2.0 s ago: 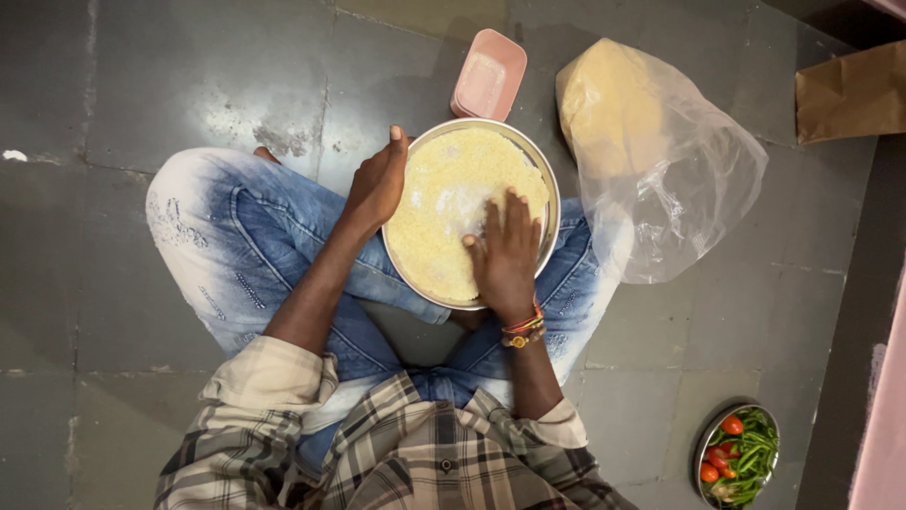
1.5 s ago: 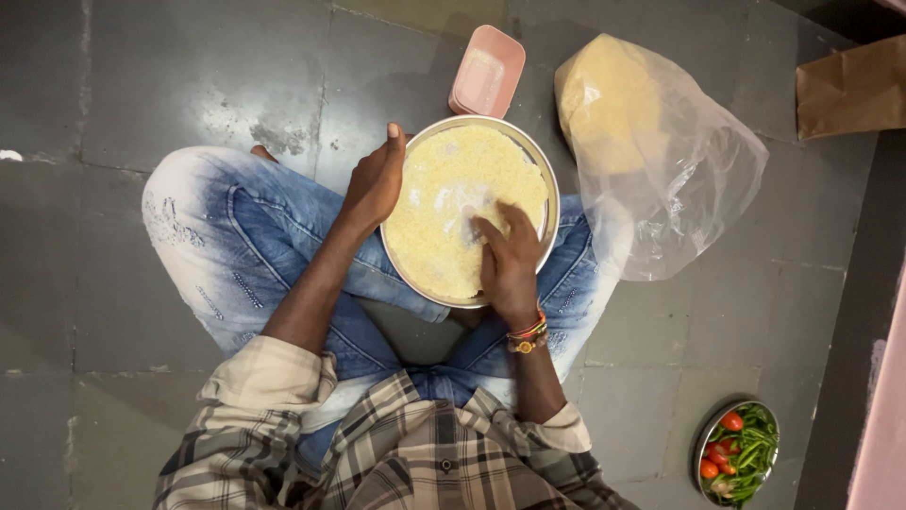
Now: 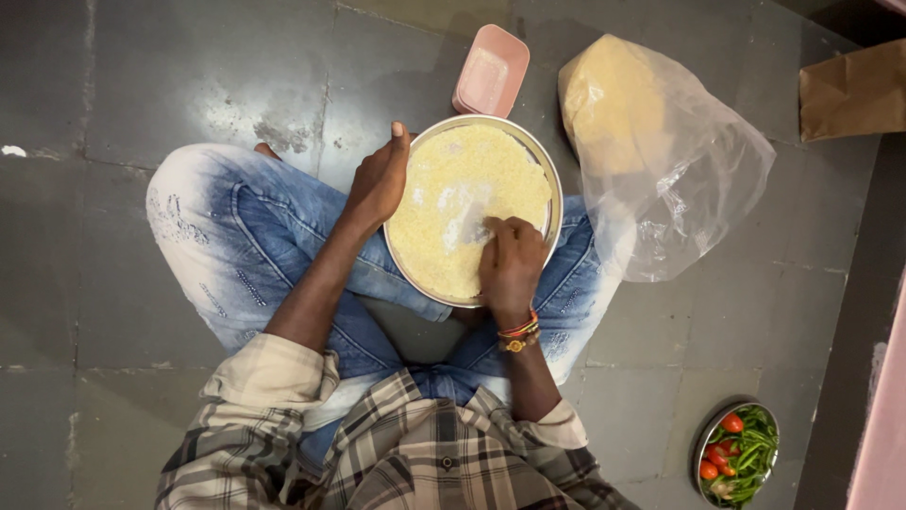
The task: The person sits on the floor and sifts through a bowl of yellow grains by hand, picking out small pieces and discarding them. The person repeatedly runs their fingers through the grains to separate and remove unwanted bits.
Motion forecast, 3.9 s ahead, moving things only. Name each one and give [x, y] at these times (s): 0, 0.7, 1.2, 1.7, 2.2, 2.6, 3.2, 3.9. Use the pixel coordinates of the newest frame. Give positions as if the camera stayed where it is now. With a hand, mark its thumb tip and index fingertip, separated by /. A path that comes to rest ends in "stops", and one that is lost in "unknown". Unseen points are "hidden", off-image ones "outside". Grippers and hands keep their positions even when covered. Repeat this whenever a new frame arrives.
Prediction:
right hand: [494, 239]/[491, 218] [493, 247]/[488, 225] [409, 266]/[407, 220] [442, 224]/[458, 185] [469, 214]/[470, 199] [485, 221]/[490, 206] [453, 233]/[456, 224] [487, 234]/[476, 217]

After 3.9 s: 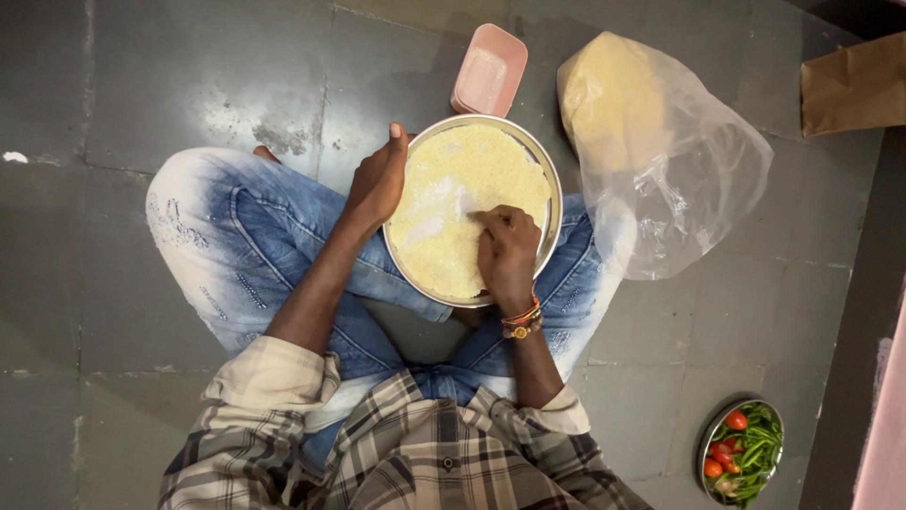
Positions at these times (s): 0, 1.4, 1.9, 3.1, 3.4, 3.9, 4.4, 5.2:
right hand: [487, 233]/[476, 216] [480, 230]/[471, 210] [476, 229]/[468, 213] [475, 247]/[476, 238] [468, 260]/[468, 245] [466, 256]/[468, 248] [468, 262]/[466, 251] [473, 248]/[476, 242]

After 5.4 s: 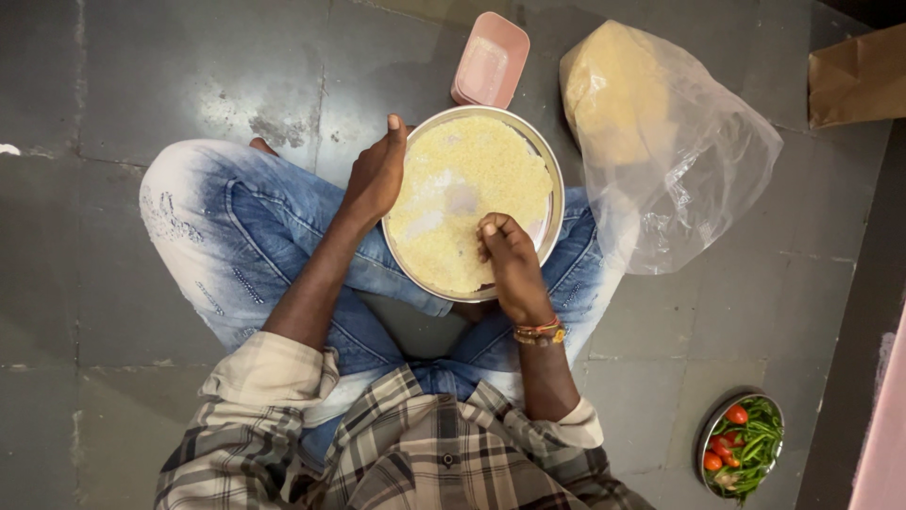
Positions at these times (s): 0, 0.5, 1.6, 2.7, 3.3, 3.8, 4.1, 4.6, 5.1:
right hand: [484, 229]/[479, 231] [496, 221]/[487, 219] [508, 160]/[510, 166] [538, 152]/[536, 147] [506, 203]/[508, 194] [508, 207]/[511, 200] [520, 207]/[515, 207] [490, 215]/[488, 206] [472, 176]/[507, 141]

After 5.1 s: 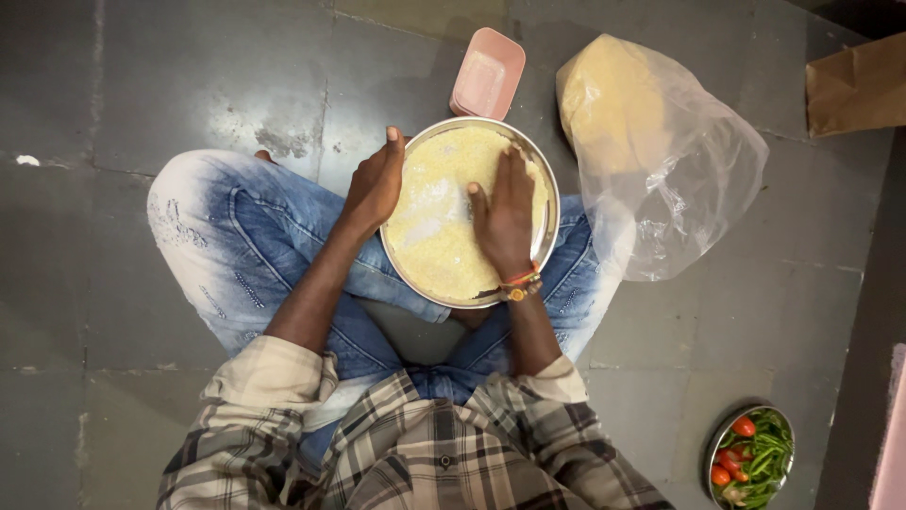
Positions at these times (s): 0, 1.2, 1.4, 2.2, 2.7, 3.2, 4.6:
right hand: [471, 185]/[505, 151] [475, 212]/[479, 186] [475, 229]/[477, 204] [457, 216]/[456, 180] [459, 184]/[463, 149] [434, 226]/[421, 211] [453, 201]/[456, 191]

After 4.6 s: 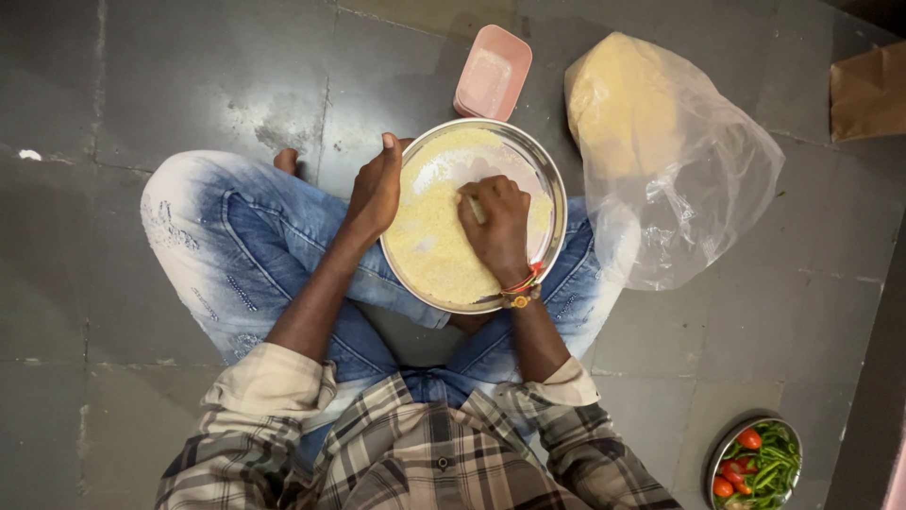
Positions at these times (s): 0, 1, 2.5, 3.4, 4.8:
right hand: [460, 203]/[463, 193] [486, 189]/[491, 179] [498, 184]/[485, 179] [495, 187]/[487, 186] [412, 237]/[413, 203]

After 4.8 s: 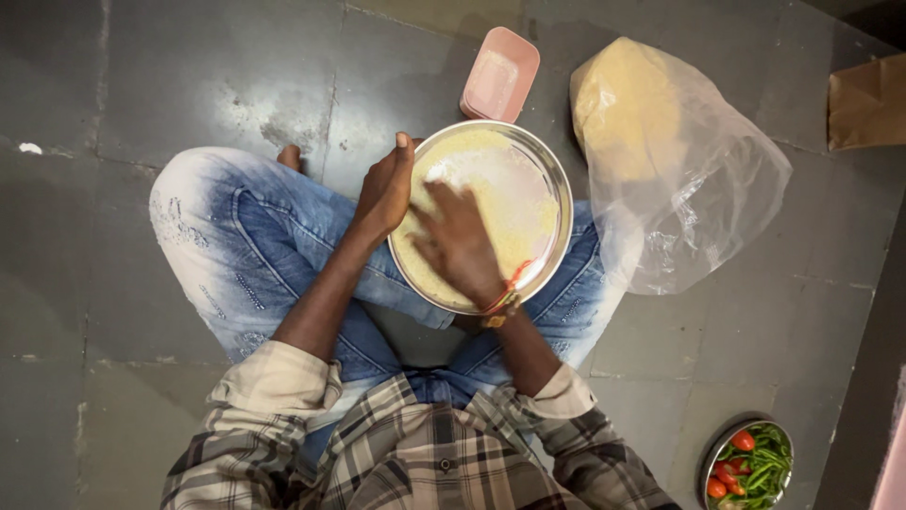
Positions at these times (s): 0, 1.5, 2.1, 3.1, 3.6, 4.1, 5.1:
left hand: [402, 134]/[426, 153] [401, 136]/[424, 153] [399, 136]/[422, 152] [404, 142]/[419, 153] [450, 200]/[440, 167] [483, 206]/[483, 198] [437, 190]/[433, 180]
right hand: [416, 237]/[418, 203] [397, 285]/[393, 274] [450, 247]/[451, 242] [532, 211]/[532, 203] [534, 213]/[532, 203] [531, 211]/[531, 200] [520, 211]/[524, 202]

